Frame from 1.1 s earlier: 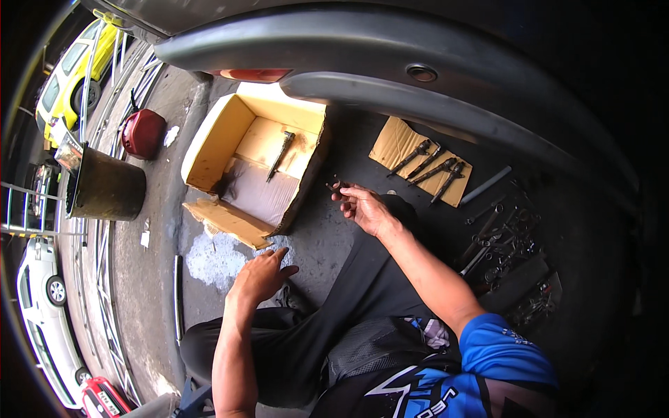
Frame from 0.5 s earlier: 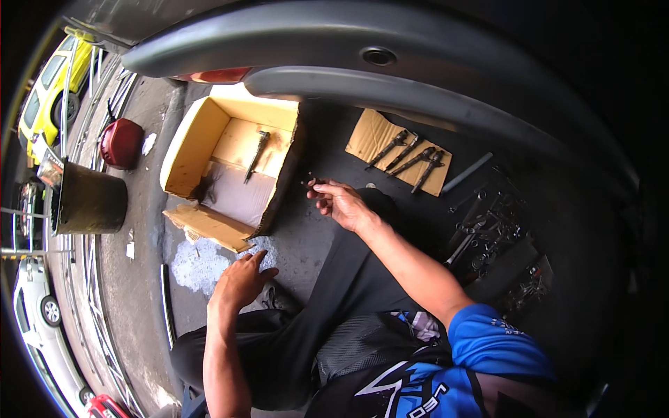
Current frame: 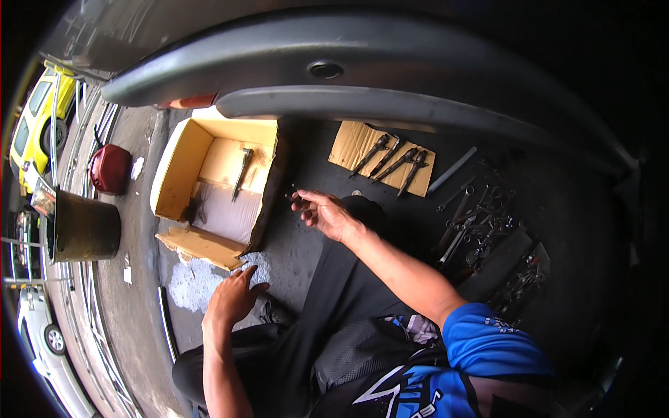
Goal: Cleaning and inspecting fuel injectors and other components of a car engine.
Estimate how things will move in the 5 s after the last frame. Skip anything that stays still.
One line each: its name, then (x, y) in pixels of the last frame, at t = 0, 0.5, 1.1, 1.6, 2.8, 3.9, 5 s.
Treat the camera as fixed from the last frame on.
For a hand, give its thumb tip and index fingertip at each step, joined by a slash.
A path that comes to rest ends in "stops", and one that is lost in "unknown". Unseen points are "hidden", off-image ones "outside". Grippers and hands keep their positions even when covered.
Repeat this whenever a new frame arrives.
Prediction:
left hand: (267, 286)/(253, 267) (267, 287)/(254, 267) (266, 285)/(254, 266) (269, 285)/(255, 265) (271, 286)/(256, 267) (273, 266)/(268, 263) unknown
right hand: (302, 191)/(295, 197) (300, 190)/(292, 199) (301, 190)/(295, 198) (302, 188)/(298, 196) (303, 190)/(301, 194) (305, 276)/(309, 273) unknown

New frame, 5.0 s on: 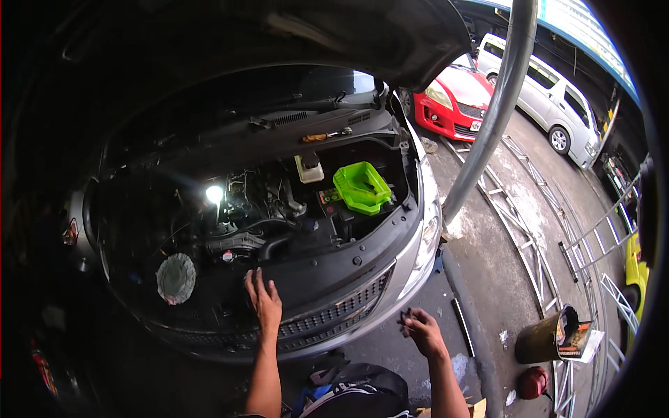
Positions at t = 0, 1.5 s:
left hand: (271, 282)/(260, 269) (261, 284)/(240, 280)
right hand: (409, 320)/(408, 313) (293, 118)/(293, 112)

